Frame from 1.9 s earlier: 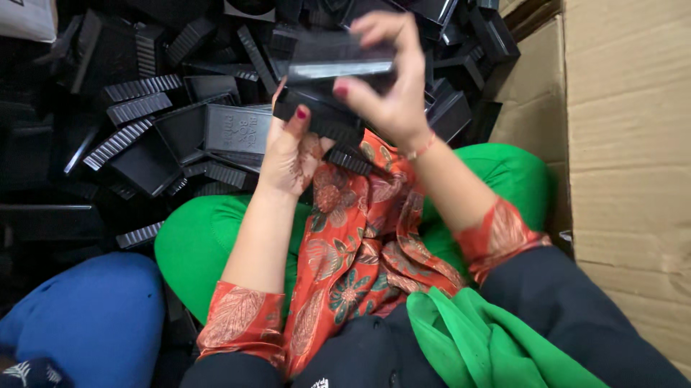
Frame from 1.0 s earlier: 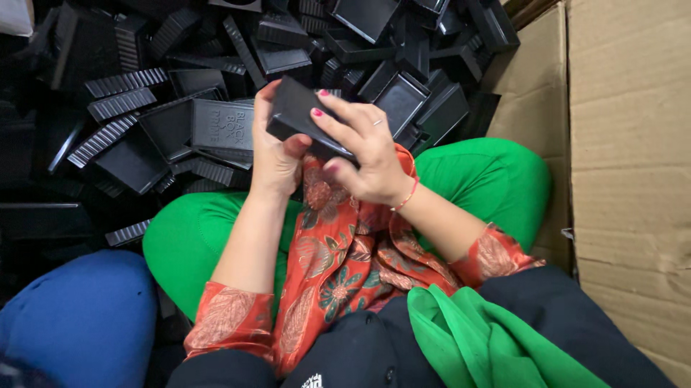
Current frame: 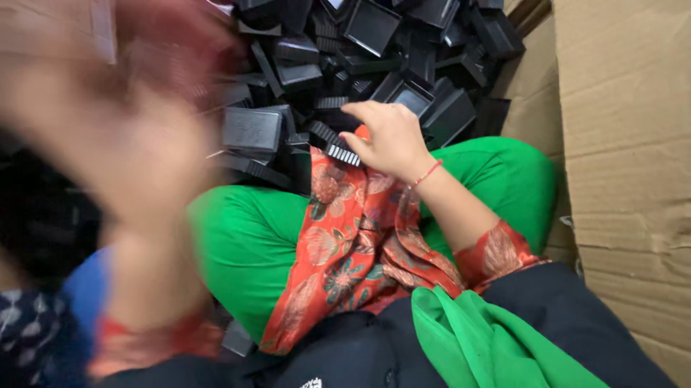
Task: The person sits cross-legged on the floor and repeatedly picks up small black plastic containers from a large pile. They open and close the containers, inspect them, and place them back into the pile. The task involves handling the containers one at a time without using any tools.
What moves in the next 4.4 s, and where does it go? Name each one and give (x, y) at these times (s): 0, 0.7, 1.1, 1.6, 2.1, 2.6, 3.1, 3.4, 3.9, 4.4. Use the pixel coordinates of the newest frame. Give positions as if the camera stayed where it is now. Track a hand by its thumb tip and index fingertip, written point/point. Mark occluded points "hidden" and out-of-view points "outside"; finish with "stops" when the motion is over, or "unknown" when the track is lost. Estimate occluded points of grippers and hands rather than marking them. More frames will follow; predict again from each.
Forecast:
black plastic container base: (333, 140) (333, 138) (338, 130) (380, 107) (263, 129) (249, 133) (252, 129) (232, 133) (230, 136) (217, 139)
black embossed plastic container base: hidden hidden hidden hidden hidden hidden hidden (329, 138) (329, 120) (402, 89)
right hand: (345, 138)/(347, 111) (338, 157)/(341, 131) (352, 149)/(354, 130) (376, 103)/(391, 92) (332, 157)/(332, 129) (302, 90)/(310, 82) (357, 74)/(373, 57) (329, 144)/(317, 112) (334, 119)/(334, 111) (305, 96)/(298, 67)

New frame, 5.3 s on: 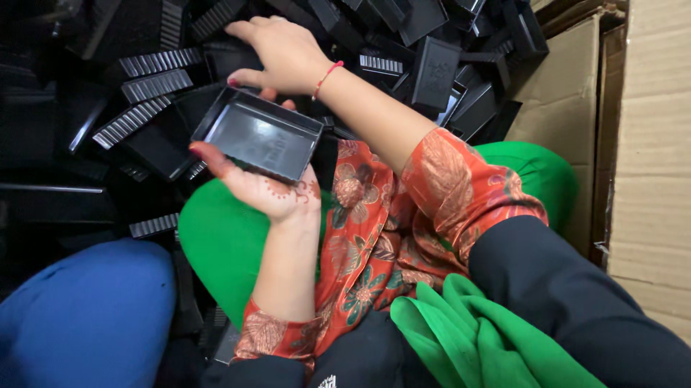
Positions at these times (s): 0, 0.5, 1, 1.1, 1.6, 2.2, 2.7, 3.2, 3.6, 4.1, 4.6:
black plastic container base: (262, 135) (288, 125) (293, 119) (304, 121) (370, 143) (364, 145) (343, 188) hidden hidden hidden hidden
black plastic container lid: hidden hidden hidden (384, 29) (383, 126) (377, 133) (343, 178) hidden hidden hidden hidden
black embossed plastic container base: (435, 73) (435, 73) (435, 73) (435, 73) (435, 73) (435, 73) (435, 73) (435, 73) (424, 65) (298, 109) (312, 107)
left hand: (190, 152)/(239, 94) (232, 125)/(285, 93) (247, 113)/(268, 69) (267, 112)/(282, 64) (375, 155)/(337, 82) (393, 176)/(341, 97) (384, 224)/(299, 173) outside (367, 143)/(366, 137) (275, 119)/(307, 69) (279, 102)/(316, 82)
right hand: (234, 80)/(228, 30) (321, 10)/outside outside (437, 35)/(432, 14) (390, 151)/(389, 96) (391, 187)/(384, 130) (364, 191)/(355, 161) (423, 86)/(441, 53) (394, 86)/(429, 44) (377, 69)/(353, 92) (380, 19)/outside

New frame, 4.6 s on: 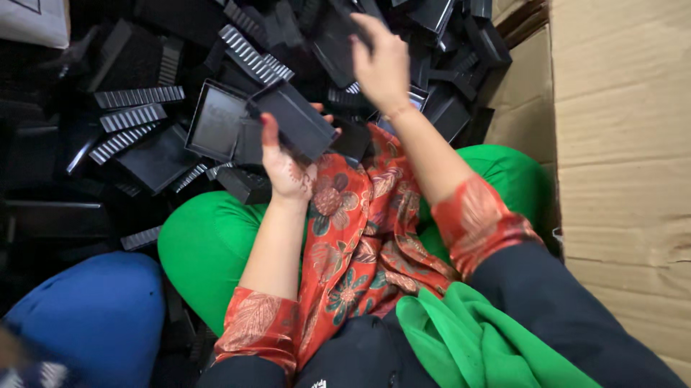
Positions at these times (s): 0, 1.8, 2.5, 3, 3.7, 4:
black plastic container base: hidden (361, 81) (310, 104) (307, 115) (325, 142) (325, 144)
black plastic container lid: hidden hidden hidden (378, 24) (334, 112) (330, 123)
right hand: (353, 41)/(357, 12) (379, 89)/(382, 71) (312, 128)/(330, 113) (372, 28)/(386, 6) (349, 143)/(335, 95) (344, 155)/(334, 112)

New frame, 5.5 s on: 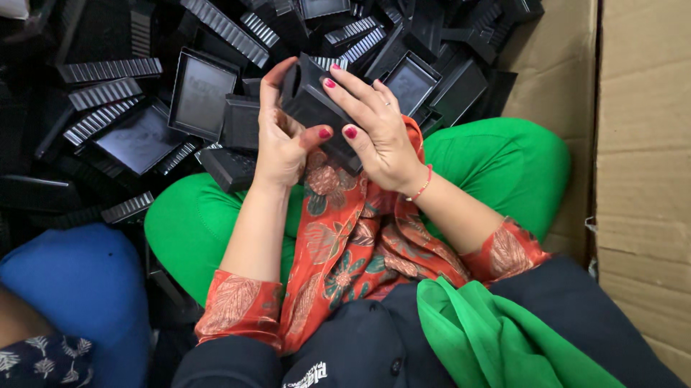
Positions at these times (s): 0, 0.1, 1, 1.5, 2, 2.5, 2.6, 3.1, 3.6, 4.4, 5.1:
black plastic container base: (316, 124) (318, 124) (109, 114) hidden hidden hidden hidden hidden hidden hidden hidden
black plastic container lid: (326, 102) (327, 102) (116, 89) hidden hidden hidden hidden hidden hidden hidden hidden
black plastic container base: (348, 127) (348, 127) (348, 127) (324, 130) (293, 120) (311, 128) (316, 131) (322, 121) (322, 132) (313, 119) (155, 153)
black plastic container lid: hidden hidden hidden hidden hidden hidden hidden outside (348, 87) (328, 112) (154, 128)
left hand: (333, 132)/(293, 62) (334, 133)/(294, 65) (255, 156)/(137, 117) (136, 7)/outside (235, 106)/(263, 53) (251, 115)/(306, 72) (256, 119)/(311, 76) (282, 118)/(317, 71) (299, 138)/(317, 73) (316, 153)/(308, 88) (239, 165)/(129, 133)
right hand: (347, 130)/(328, 86) (347, 131)/(329, 86) (354, 118)/(343, 84) (331, 165)/(337, 153) (336, 127)/(329, 116) unknown

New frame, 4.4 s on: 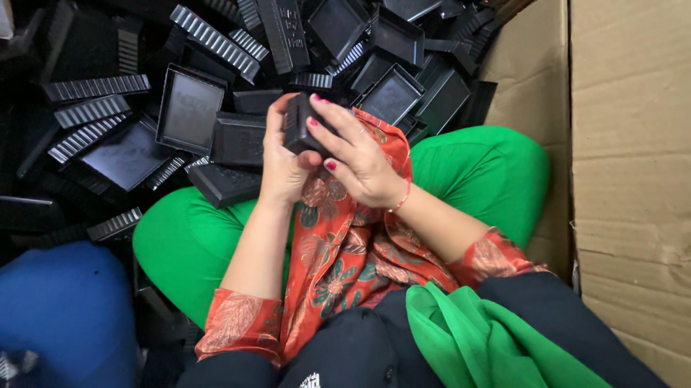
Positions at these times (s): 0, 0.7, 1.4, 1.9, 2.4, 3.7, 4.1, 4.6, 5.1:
black plastic container base: (303, 131) (147, 170) hidden hidden hidden hidden hidden hidden hidden
black plastic container lid: (317, 124) (146, 146) hidden hidden hidden hidden hidden hidden hidden
black plastic container base: hidden (319, 108) (319, 108) (303, 132) (298, 141) (311, 123) (314, 143) (318, 137) (298, 134)
black plastic container lid: hidden hidden hidden hidden hidden (347, 14) (335, 119) (358, 107) (315, 130)
left hand: (307, 165)/(297, 101) (232, 181)/(119, 151) (275, 98)/(259, 96) (290, 157)/(283, 85) (260, 151)/(310, 98) (293, 131)/(304, 84) (318, 167)/(308, 94) (307, 164)/(312, 95) (313, 170)/(300, 100)
right hand: (325, 163)/(308, 123) (321, 167)/(311, 139) (331, 119)/(335, 84) (323, 119)/(326, 128) (451, 11)/outside (363, 51)/outside (345, 154)/(352, 90) (350, 146)/(349, 83) (323, 163)/(313, 123)

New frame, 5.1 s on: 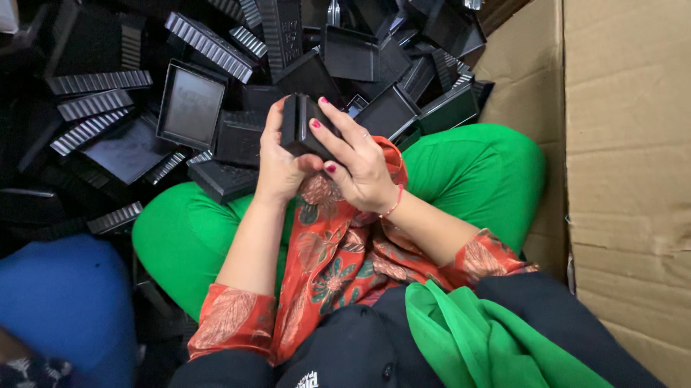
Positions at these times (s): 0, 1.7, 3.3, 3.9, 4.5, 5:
black plastic container base: (385, 114) (385, 114) (298, 127) (291, 116) (306, 118) (306, 117)
black plastic container lid: hidden hidden (412, 13) (316, 92) (330, 101) (320, 102)
left hand: (314, 167)/(301, 98) (207, 35)/(162, 31) (260, 121)/(319, 97) (282, 121)/(260, 58) (320, 149)/(287, 70) (323, 151)/(286, 75)
right hand: (324, 160)/(314, 121) (386, 101)/(402, 75) (422, 0)/(437, 4) (345, 99)/(347, 86) (337, 137)/(333, 83) (345, 145)/(333, 102)

